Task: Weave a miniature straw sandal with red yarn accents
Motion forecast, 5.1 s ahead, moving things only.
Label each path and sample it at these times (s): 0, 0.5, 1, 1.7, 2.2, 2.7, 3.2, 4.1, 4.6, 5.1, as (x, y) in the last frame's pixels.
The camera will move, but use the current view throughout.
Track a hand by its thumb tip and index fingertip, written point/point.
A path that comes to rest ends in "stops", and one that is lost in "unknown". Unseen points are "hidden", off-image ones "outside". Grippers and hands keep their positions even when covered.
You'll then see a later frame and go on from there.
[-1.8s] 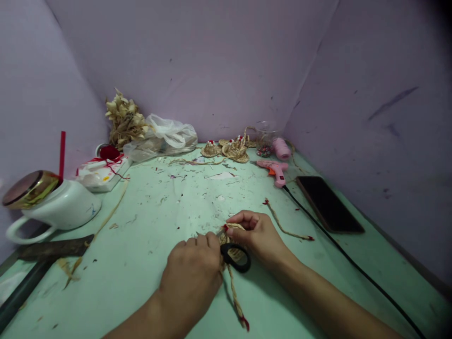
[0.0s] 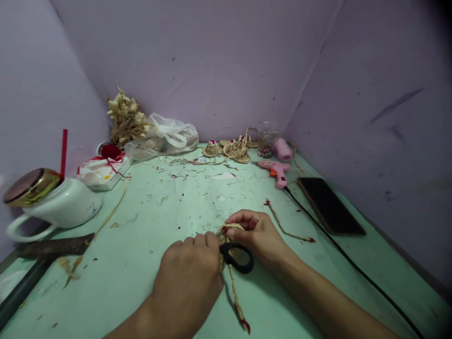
woven straw sandal with braided strap: (226, 250) (213, 271) (213, 270) (207, 283) (208, 285) (217, 263) (202, 292) (210, 302) (209, 295) (226, 292)
black-handled scissors: (227, 252) (173, 224) (167, 226) stops
left hand: (201, 257)/(208, 255) (162, 223)/(170, 222) (210, 252)/(212, 262) (214, 248)/(214, 255) (214, 249)/(214, 256) (211, 256)/(211, 262) (207, 272)/(209, 292) (206, 278)/(210, 288) (206, 257)/(208, 264) (220, 241)/(215, 256)
right hand: (225, 230)/(228, 222) (232, 253)/(237, 245) (216, 260)/(216, 243) (212, 249)/(213, 245) (213, 251)/(217, 244) (218, 251)/(219, 250) (219, 272)/(223, 276) (215, 284)/(220, 269) (218, 254)/(219, 251) (218, 251)/(220, 246)

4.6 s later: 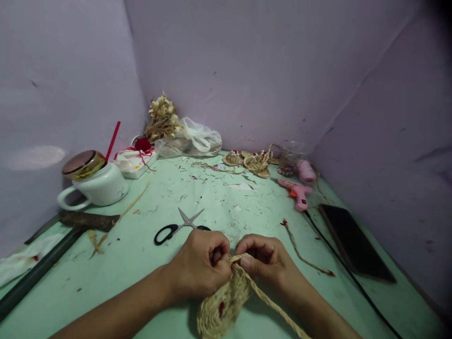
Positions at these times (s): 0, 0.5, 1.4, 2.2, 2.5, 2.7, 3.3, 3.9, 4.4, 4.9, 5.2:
woven straw sandal with braided strap: (226, 299) (243, 300) (244, 289) (249, 291) (243, 286) (247, 284) (246, 278) (251, 253) (247, 261) (243, 267) (241, 265)
left hand: (223, 261)/(225, 268) (241, 249)/(232, 263) (241, 245)/(235, 252) (243, 244)/(237, 252) (244, 245)/(239, 252) (243, 243)/(236, 251) (244, 251)/(236, 242) (223, 237)/(223, 218) (229, 235)/(225, 258) (230, 237)/(228, 247) (233, 237)/(231, 248)
right hand: (240, 261)/(238, 259) (240, 258)/(239, 254) (240, 247)/(242, 235) (245, 251)/(244, 251) (241, 243)/(240, 248) (244, 243)/(244, 246) (242, 235)/(237, 235) (246, 242)/(238, 234) (241, 251)/(231, 240) (238, 256)/(232, 233) (238, 252)/(231, 227)

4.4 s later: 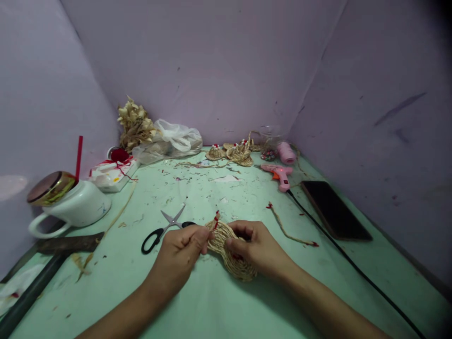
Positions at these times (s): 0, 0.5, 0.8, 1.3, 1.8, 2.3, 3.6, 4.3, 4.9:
woven straw sandal with braided strap: (231, 251) (229, 259) (227, 257) (227, 243) (224, 250) (222, 249) (221, 244) stops
left hand: (209, 231)/(208, 254) (213, 232)/(214, 241) (216, 231)/(217, 242) (207, 225)/(204, 221) (210, 229)/(207, 226) (207, 229)/(205, 222) (206, 227)/(207, 216) (203, 219)/(210, 222) (201, 219)/(205, 215)
right hand: (226, 243)/(216, 234) (223, 248)/(216, 227) (223, 244)/(215, 221) (225, 230)/(229, 211) (227, 223)/(226, 220) (230, 226)/(233, 227) (230, 226)/(228, 218) (225, 230)/(222, 222) (226, 227)/(224, 220)

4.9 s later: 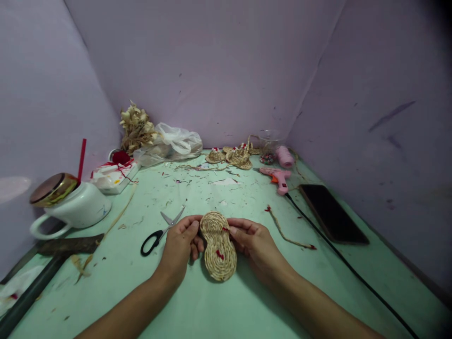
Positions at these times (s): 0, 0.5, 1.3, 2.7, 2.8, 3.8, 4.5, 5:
woven straw sandal with braided strap: (218, 247) (218, 247) (216, 252) (232, 269) (234, 269) (226, 266) (224, 271) (226, 257)
left hand: (201, 221)/(204, 218) (204, 223)/(208, 222) (206, 226)/(208, 229) (222, 241)/(221, 241) (221, 243)/(221, 244) (214, 245)/(217, 230) (216, 243)/(210, 261) (211, 234)/(211, 227)
right hand: (225, 229)/(223, 222) (226, 229)/(224, 223) (226, 228)/(228, 227) (225, 240)/(225, 229) (224, 241)/(225, 230) (226, 253)/(222, 222) (224, 238)/(216, 228) (231, 227)/(223, 219)

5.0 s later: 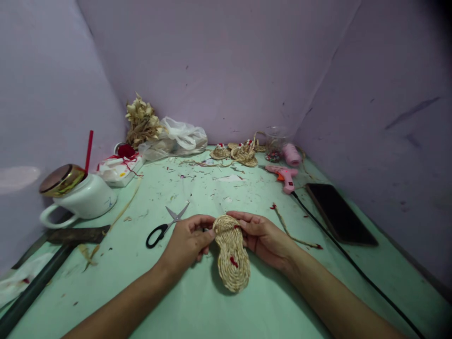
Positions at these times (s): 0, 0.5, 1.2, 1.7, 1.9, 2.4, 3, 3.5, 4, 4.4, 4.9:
woven straw sandal with braided strap: (231, 252) (226, 251) (224, 249) (225, 247) (225, 248) (224, 247) (225, 247) (225, 248) (224, 247) stops
right hand: (237, 223)/(229, 215) (236, 224)/(228, 216) (237, 224)/(231, 221) (237, 223)/(232, 221) (237, 223)/(232, 221) (237, 223)/(232, 221) (236, 223)/(232, 220) (236, 223)/(233, 220) (236, 224)/(233, 220) (236, 222)/(234, 219) (234, 225)/(239, 227)

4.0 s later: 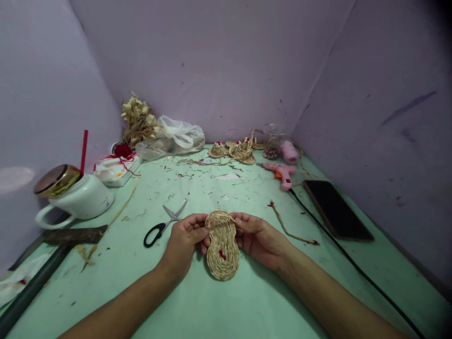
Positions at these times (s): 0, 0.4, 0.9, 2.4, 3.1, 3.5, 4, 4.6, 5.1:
woven straw sandal with braided strap: (222, 245) (222, 245) (222, 241) (222, 240) (222, 240) (223, 238) (223, 237) (223, 249) (222, 264)
left hand: (211, 229)/(212, 221) (211, 229)/(212, 220) (211, 228)/(210, 222) (212, 230)/(212, 219) (213, 231)/(211, 222) (212, 230)/(207, 214) (172, 204)/(173, 203) (206, 236)/(218, 217) (215, 239)/(227, 234)
right hand: (233, 221)/(230, 218) (233, 220)/(231, 217) (231, 223)/(236, 225) (230, 224)/(227, 225) (230, 224)/(230, 225) (230, 222)/(230, 223) (231, 221)/(229, 221) (226, 228)/(226, 229) (222, 236)/(222, 237)

